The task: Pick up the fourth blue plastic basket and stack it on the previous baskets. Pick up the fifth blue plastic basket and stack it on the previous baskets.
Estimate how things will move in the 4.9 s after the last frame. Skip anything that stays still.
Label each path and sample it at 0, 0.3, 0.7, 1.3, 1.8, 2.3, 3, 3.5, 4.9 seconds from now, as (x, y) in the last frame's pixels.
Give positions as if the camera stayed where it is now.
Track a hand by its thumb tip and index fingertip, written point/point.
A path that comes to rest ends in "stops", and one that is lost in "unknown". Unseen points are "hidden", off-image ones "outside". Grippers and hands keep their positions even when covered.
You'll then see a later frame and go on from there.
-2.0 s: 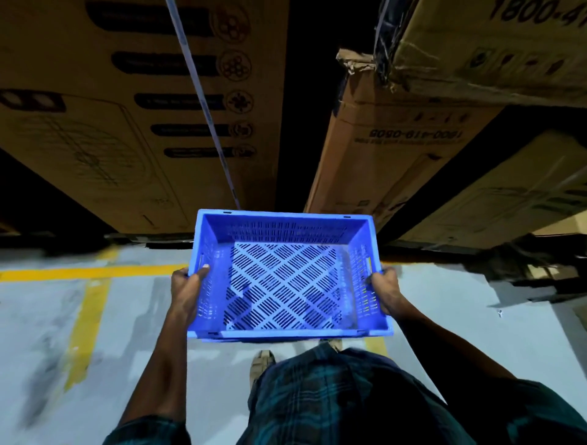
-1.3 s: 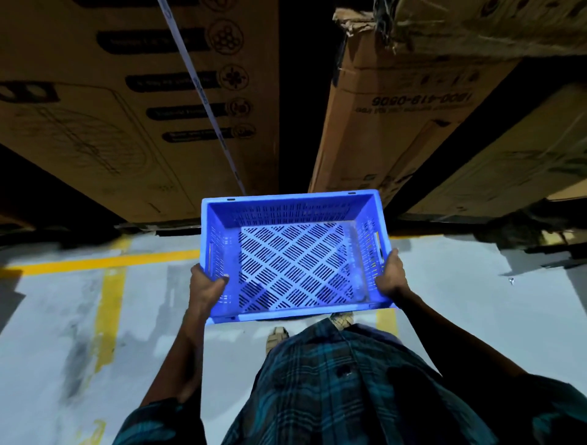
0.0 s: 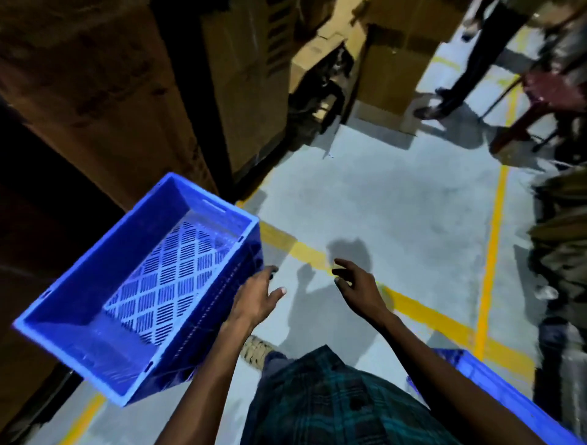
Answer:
blue plastic basket: (500, 396) (500, 396) (500, 396) (500, 396) (521, 422) (553, 399) outside (557, 340) (319, 426)
left hand: (291, 289)/(282, 268) (410, 333)/(404, 311) (525, 362)/(513, 344) (509, 367)/(504, 354) (483, 380)/(476, 368) (514, 369)/(522, 367) (583, 289)/(581, 268) (481, 300)/(456, 301) outside
right hand: (345, 283)/(343, 265) (463, 345)/(464, 328) (560, 424)/(563, 415) (545, 416)/(547, 416) (521, 404)/(530, 416) (574, 398)/(547, 405) (562, 370)/(574, 374) (544, 388)/(552, 393) (398, 361)/(389, 352)

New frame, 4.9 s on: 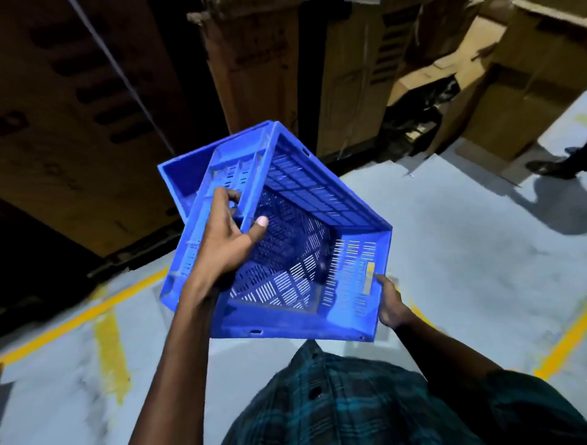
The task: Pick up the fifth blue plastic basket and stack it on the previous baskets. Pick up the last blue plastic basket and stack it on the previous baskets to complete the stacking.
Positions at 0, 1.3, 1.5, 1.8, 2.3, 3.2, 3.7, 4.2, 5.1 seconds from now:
blue plastic basket: (283, 240) (232, 123) (217, 113) (208, 110) (215, 112) (212, 107) (213, 107) (216, 104) hidden
left hand: (264, 218)/(244, 205) (152, 148)/(141, 150) (147, 146)/(136, 148) (145, 145)/(138, 149) (154, 157)/(146, 158) (149, 144)/(145, 150) (161, 156)/(142, 151) (213, 171)/(195, 168) (384, 269)/(394, 267)
right hand: (366, 279)/(367, 287) (314, 100)/(320, 114) (295, 90)/(301, 102) (278, 87)/(283, 98) (286, 102)/(291, 100) (279, 109)/(286, 95) (274, 126)/(281, 116) (270, 156)/(272, 139) (397, 357)/(425, 360)

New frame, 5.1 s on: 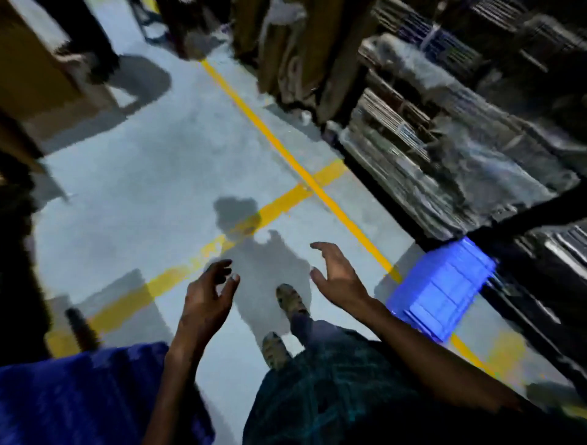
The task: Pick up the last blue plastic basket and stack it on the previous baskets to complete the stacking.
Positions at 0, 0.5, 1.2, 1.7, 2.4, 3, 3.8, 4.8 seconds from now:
blue plastic basket: (442, 289) (442, 289) (442, 289) (444, 282) (413, 321) (362, 286) (340, 261) (211, 415)
left hand: (239, 277)/(235, 264) (390, 316)/(375, 297) (452, 315)/(445, 309) (426, 315)/(408, 306) (429, 301)/(419, 296) (389, 307)/(369, 298) (404, 304)/(378, 303) outside
right hand: (320, 273)/(320, 250) (448, 354)/(463, 341) (473, 342)/(487, 348) (443, 324)/(441, 330) (457, 301)/(444, 302) (442, 290)/(437, 292) (414, 275)/(414, 276) (250, 261)/(244, 247)

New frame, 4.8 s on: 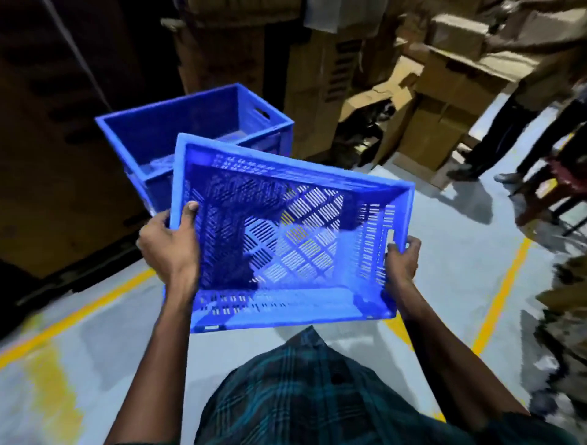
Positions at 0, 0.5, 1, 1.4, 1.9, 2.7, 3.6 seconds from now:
blue plastic basket: (289, 237) (292, 196) (330, 142) (285, 81) (215, 57) (211, 53) (210, 33)
left hand: (187, 200)/(181, 216) (165, 218)/(170, 228) (190, 175)/(193, 192) (134, 87)/(123, 101) (90, 54)/(81, 72) (102, 63)/(85, 71) (222, 77)/(205, 76)
right hand: (392, 243)/(400, 238) (364, 173)/(367, 170) (362, 117)/(364, 113) (322, 58)/(322, 51) (271, 34)/(273, 34) (255, 40)/(266, 41) (236, 58)/(234, 66)

